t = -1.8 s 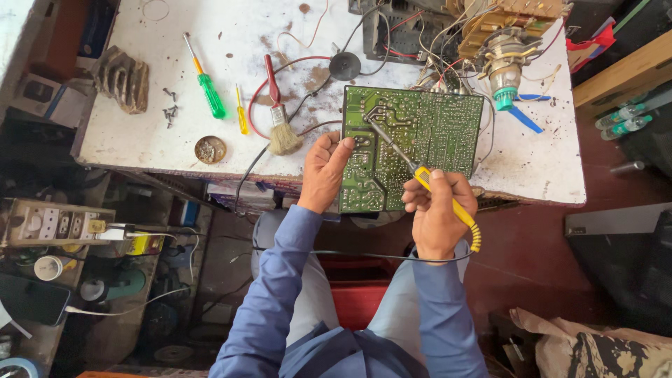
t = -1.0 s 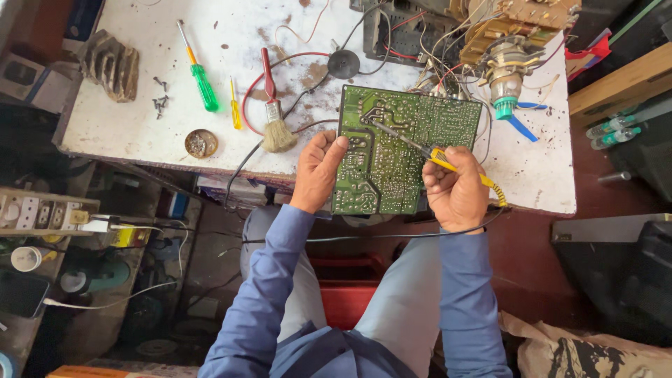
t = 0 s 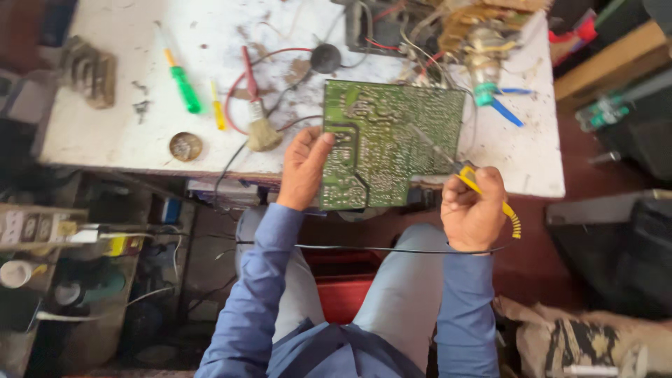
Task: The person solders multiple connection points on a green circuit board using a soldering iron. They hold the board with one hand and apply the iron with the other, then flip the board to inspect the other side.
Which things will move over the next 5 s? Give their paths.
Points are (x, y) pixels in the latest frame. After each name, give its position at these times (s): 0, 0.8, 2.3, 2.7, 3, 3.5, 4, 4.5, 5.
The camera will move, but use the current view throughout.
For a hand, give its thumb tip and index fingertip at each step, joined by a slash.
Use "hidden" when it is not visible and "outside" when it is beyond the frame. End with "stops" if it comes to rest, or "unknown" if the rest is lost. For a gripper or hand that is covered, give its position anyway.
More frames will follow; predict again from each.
green circuit board: (388, 142) (376, 136) (385, 140) (385, 140) (386, 140) (386, 140) (383, 141) (380, 137) (388, 142)
yellow-handled soldering iron: (468, 176) (526, 222) (401, 171) (400, 175) (403, 172) (398, 174) (450, 192) (511, 223) (437, 180)
right hand: (485, 172)/(476, 177) (545, 226)/(530, 223) (413, 168)/(409, 165) (412, 173)/(407, 172) (417, 168)/(410, 173) (412, 171)/(406, 174) (469, 189)/(457, 192) (528, 227)/(515, 223) (454, 178)/(445, 181)

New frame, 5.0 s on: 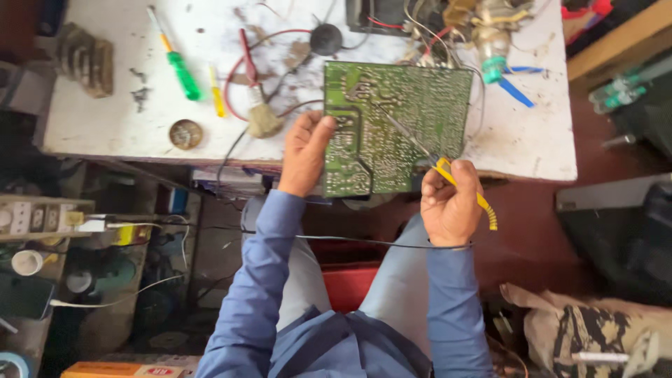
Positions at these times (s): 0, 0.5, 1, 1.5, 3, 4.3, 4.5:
yellow-handled soldering iron: (444, 167) (427, 136) (431, 122) (426, 137) (422, 144) stops
right hand: (462, 165)/(452, 168) (442, 129)/(434, 133) (445, 115)/(439, 120) (439, 130)/(433, 134) (438, 138)/(430, 145) stops

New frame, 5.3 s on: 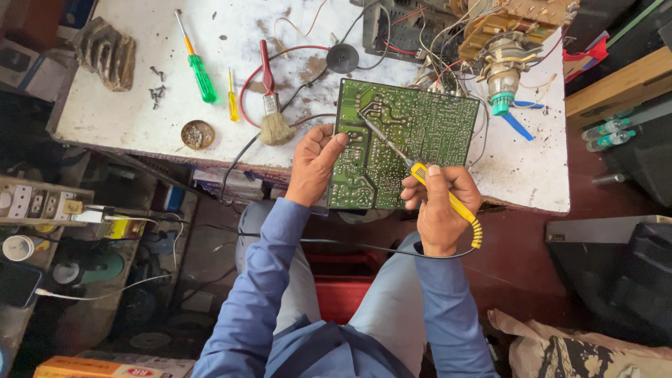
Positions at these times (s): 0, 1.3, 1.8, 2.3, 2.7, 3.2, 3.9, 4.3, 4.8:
yellow-handled soldering iron: (419, 172) (429, 166) (427, 165) (431, 173) (415, 176) (408, 180) (425, 179) (420, 176) (445, 151)
right hand: (436, 167)/(429, 176) (446, 163)/(438, 166) (442, 160)/(432, 166) (448, 170)/(438, 173) (430, 174)/(421, 176) (421, 178)/(416, 176) (442, 175)/(431, 177) (439, 173)/(429, 177) (461, 145)/(451, 152)

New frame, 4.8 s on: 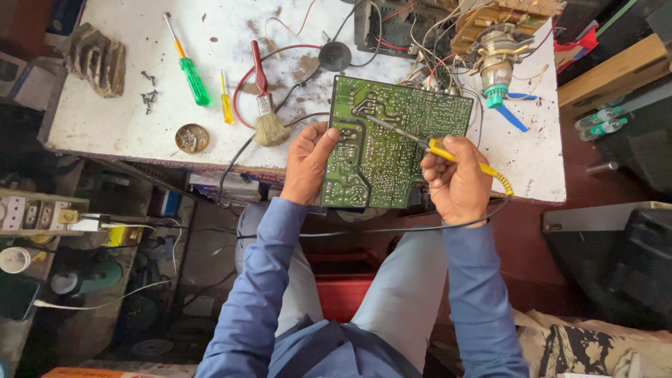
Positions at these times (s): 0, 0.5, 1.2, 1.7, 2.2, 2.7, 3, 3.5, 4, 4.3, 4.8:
yellow-handled soldering iron: (437, 147) (450, 156) (520, 228) (451, 155) (437, 131) (437, 132) (435, 141) (500, 215) (457, 178) (437, 143) (435, 135)
right hand: (453, 140)/(444, 147) (468, 153)/(457, 156) (535, 230)/(525, 227) (468, 151)/(458, 153) (450, 122)/(443, 128) (451, 123)/(442, 129) (448, 132)/(443, 138) (516, 209)/(503, 213) (475, 175)/(466, 176) (452, 135)/(444, 142) (447, 126)/(445, 131)

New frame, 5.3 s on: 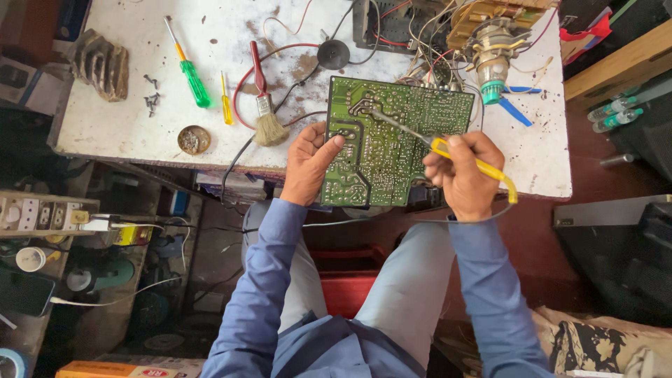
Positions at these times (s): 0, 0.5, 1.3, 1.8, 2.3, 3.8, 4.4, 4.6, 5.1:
yellow-handled soldering iron: (440, 147) (519, 228) (424, 172) (424, 171) (409, 184) (401, 186) (398, 186) (399, 185) (525, 231)
right hand: (459, 140)/(451, 148) (536, 227)/(522, 226) (441, 169)/(432, 173) (441, 167)/(429, 170) (422, 183)/(418, 181) (409, 187)/(409, 181) (406, 187)/(407, 184) (407, 186)/(407, 181) (539, 228)/(524, 229)

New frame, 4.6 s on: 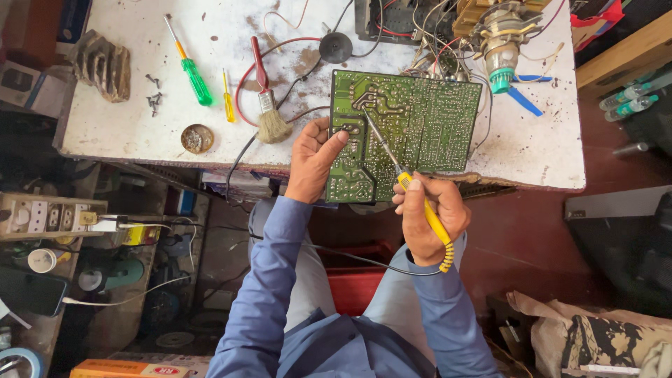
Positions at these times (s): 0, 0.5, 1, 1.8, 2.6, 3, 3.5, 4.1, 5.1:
yellow-handled soldering iron: (405, 181) (536, 226) (530, 216) (434, 162) (419, 168) (504, 210) (527, 223) (516, 268) (343, 288)
left hand: (343, 134)/(342, 119) (345, 137)/(343, 121) (347, 135)/(340, 117) (345, 136)/(343, 119) (342, 136)/(340, 117) (339, 135)/(341, 117) (339, 134)/(340, 118) (317, 180)/(299, 158) (363, 349)/(356, 321)
right hand: (414, 181)/(413, 176) (551, 222)/(535, 224) (548, 216)/(533, 213) (450, 162)/(441, 160) (434, 166)/(426, 168) (525, 211)/(509, 208) (545, 225)/(530, 221) (543, 278)/(527, 264) (325, 314)/(334, 295)

